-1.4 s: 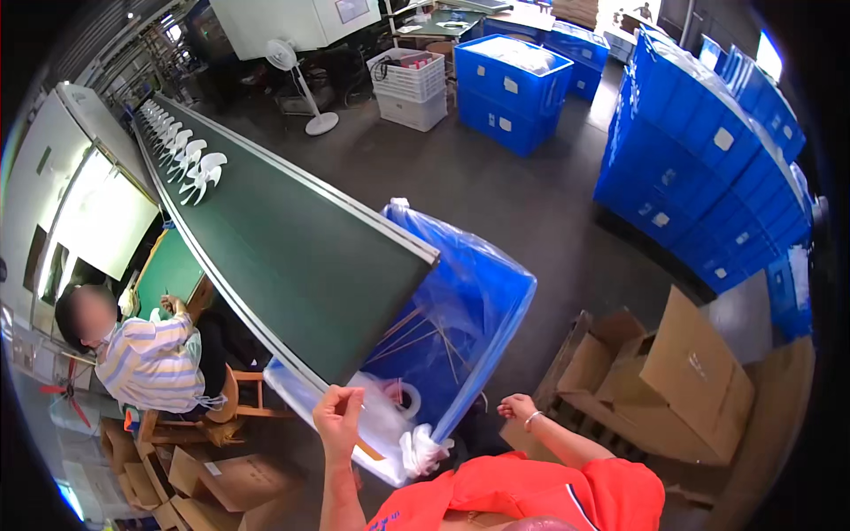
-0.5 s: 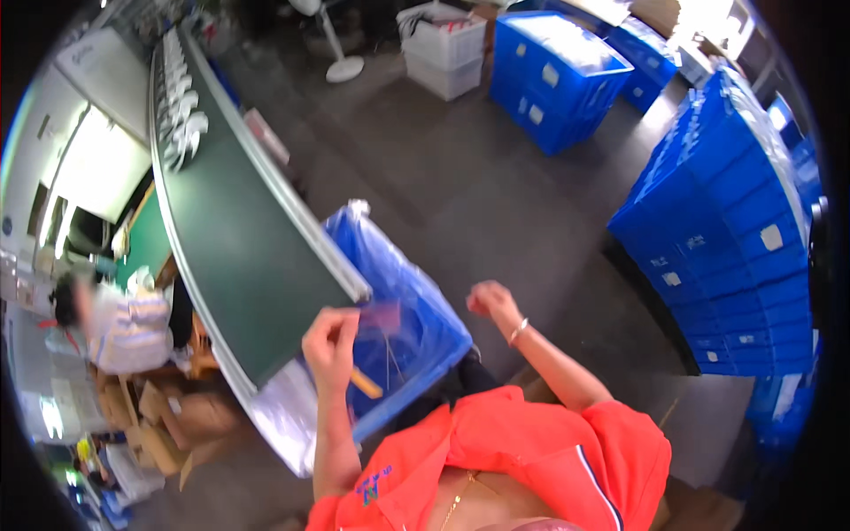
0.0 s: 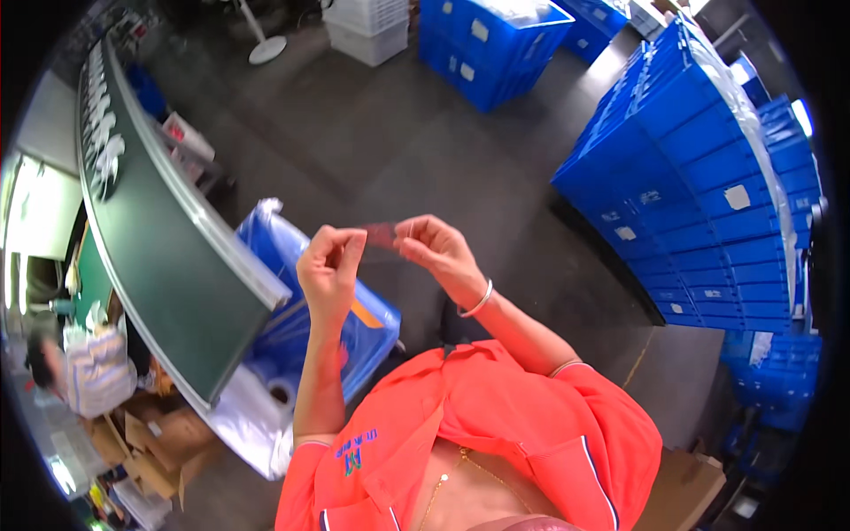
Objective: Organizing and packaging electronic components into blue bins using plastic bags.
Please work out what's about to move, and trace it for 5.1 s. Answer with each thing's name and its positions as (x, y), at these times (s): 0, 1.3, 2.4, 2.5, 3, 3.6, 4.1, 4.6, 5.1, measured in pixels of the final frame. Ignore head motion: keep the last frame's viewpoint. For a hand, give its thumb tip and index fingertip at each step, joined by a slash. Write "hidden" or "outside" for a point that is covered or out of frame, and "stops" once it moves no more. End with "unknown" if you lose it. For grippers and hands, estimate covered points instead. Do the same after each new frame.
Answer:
yellow paper label: (365, 315) (498, 8) outside outside outside (495, 4) (502, 9) (497, 9) (493, 11)
strip of clear tape: (380, 235) outside outside outside outside outside outside outside (499, 2)
left hand: (360, 233)/(361, 239) outside outside outside outside outside (502, 1)/(500, 5) (496, 1)/(496, 4) (492, 5)/(492, 7)
right hand: (408, 236)/(400, 229) (512, 15)/(533, 1) outside outside outside outside (510, 4)/outside (505, 0)/(514, 7) (501, 6)/(502, 12)

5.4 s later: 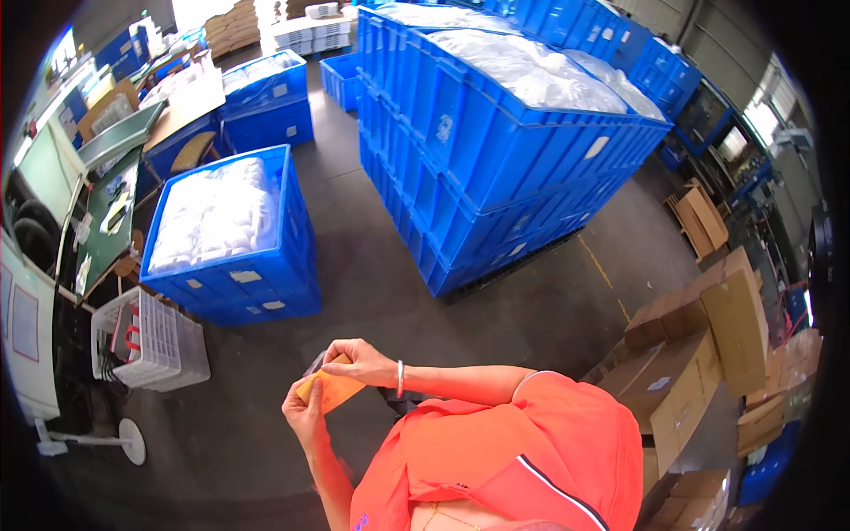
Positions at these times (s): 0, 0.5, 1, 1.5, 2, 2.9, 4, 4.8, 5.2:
yellow paper label: (332, 388) (259, 341) (231, 309) (202, 302) (196, 285) (162, 267) (183, 275) stops
strip of clear tape: (315, 365) (251, 323) (218, 290) (194, 277) (196, 264) (168, 249) (188, 258) stops
left hand: (316, 381)/(316, 376) (245, 334)/(247, 334) (216, 299)/(219, 302) (192, 289)/(196, 291) (192, 273)/(195, 276) (162, 255)/(164, 257) (172, 266)/(177, 265) (178, 273)/(179, 272) (180, 263)/(183, 265)
right hand: (326, 368)/(329, 366) (255, 325)/(259, 325) (232, 300)/(237, 289) (310, 224)/(318, 219) (201, 269)/(205, 271) (166, 259)/(170, 260) (189, 267)/(192, 270) stops

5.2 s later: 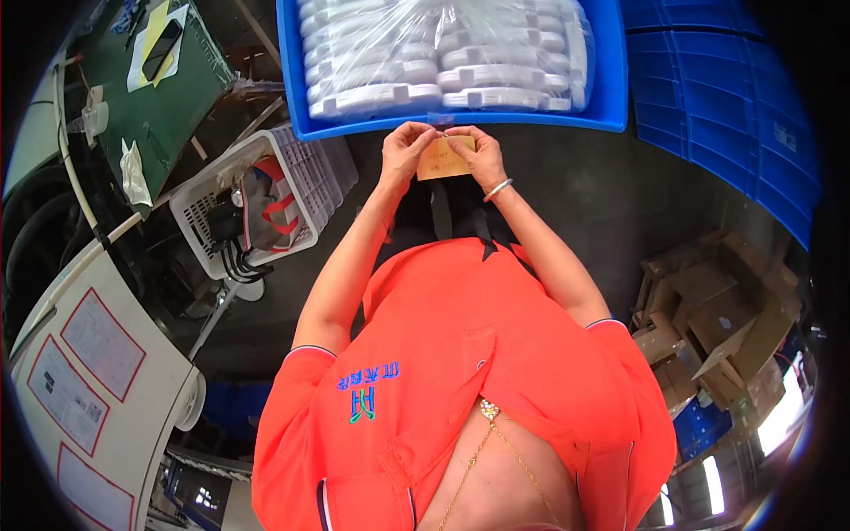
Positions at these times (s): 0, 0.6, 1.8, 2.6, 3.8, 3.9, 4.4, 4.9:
yellow paper label: (444, 158) (466, 152) (555, 145) (640, 102) (624, 73) (621, 73) (610, 72) (612, 73)
strip of clear tape: (441, 130) (459, 123) (546, 116) (623, 81) (608, 65) stops
left hand: (432, 131)/(433, 131) (457, 125)/(456, 128) (531, 111)/(531, 112) (616, 76)/(611, 77) (610, 68)/(604, 71) (609, 68)/(603, 71) (602, 69)/(600, 73) (609, 64)/(602, 61)
right hand: (449, 140)/(447, 134) (474, 135)/(473, 137) (555, 138)/(556, 136) (641, 95)/(640, 98) (623, 66)/(621, 65) (619, 66)/(618, 65) (608, 67)/(610, 66) (620, 66)/(616, 70)

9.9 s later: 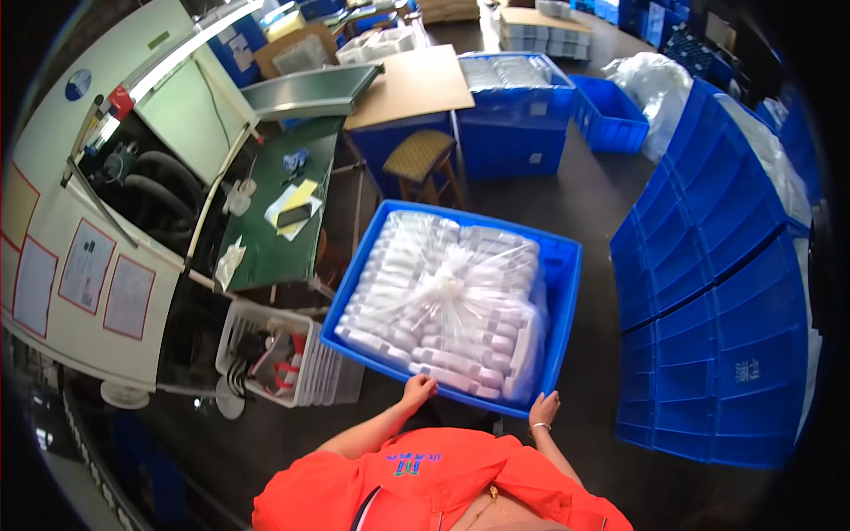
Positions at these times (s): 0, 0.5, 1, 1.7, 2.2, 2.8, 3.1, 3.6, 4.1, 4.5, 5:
left hand: (433, 380)/(434, 386) (405, 357)/(406, 366) (506, 370)/(504, 374) (542, 344)/(539, 349) (579, 184)/(580, 187) (521, 111)/(522, 113) (502, 96)/(501, 103) (494, 110)/(483, 116) (499, 110)/(489, 117) (508, 107)/(499, 114) (510, 104)/(506, 109)
right hand: (540, 392)/(548, 392) (541, 408)/(544, 415) (532, 462)/(533, 464) (623, 363)/(620, 365) (631, 270)/(629, 274) (586, 126)/(586, 129) (580, 104)/(584, 105) (569, 95)/(570, 96) (570, 85)/(572, 87) (570, 82)/(572, 84) (578, 95)/(580, 101)

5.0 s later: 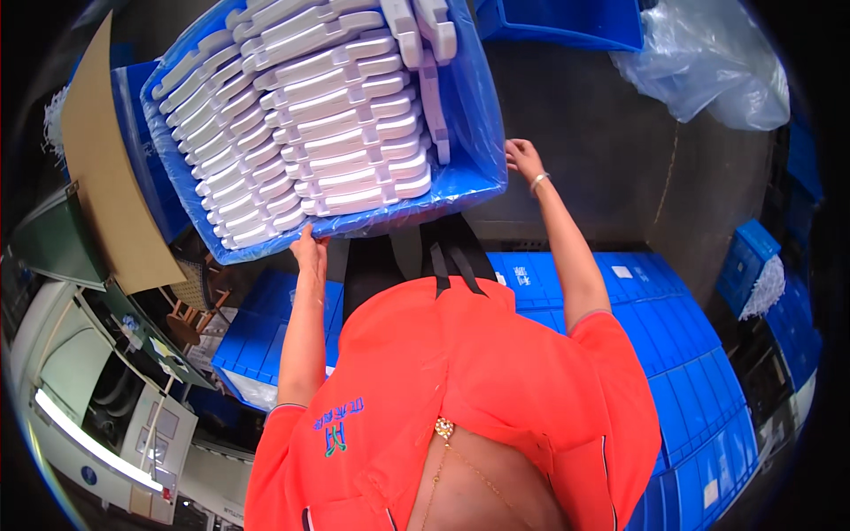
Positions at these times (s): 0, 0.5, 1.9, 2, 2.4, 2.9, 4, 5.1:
blue bin of white parts with open liner: (325, 126) (317, 106) (334, 107) (332, 105) (318, 113) (316, 109) (299, 117) (299, 117)
clear plastic liner bag: (325, 129) (320, 107) (349, 106) (347, 105) (313, 117) (272, 147) (224, 171) (183, 174)
left hand: (308, 223)/(305, 221) (301, 229)/(305, 227) (250, 265)/(258, 271) (246, 269)/(257, 271) (255, 281)/(269, 279) (236, 239)/(245, 232) (208, 186)/(214, 182) (211, 264)/(209, 267)
right hand: (507, 139)/(506, 142) (484, 141)/(482, 145) (468, 152)/(468, 157) (482, 147)/(479, 151) (501, 163)/(497, 165) (559, 159)/(555, 162) (192, 91)/(200, 89) outside

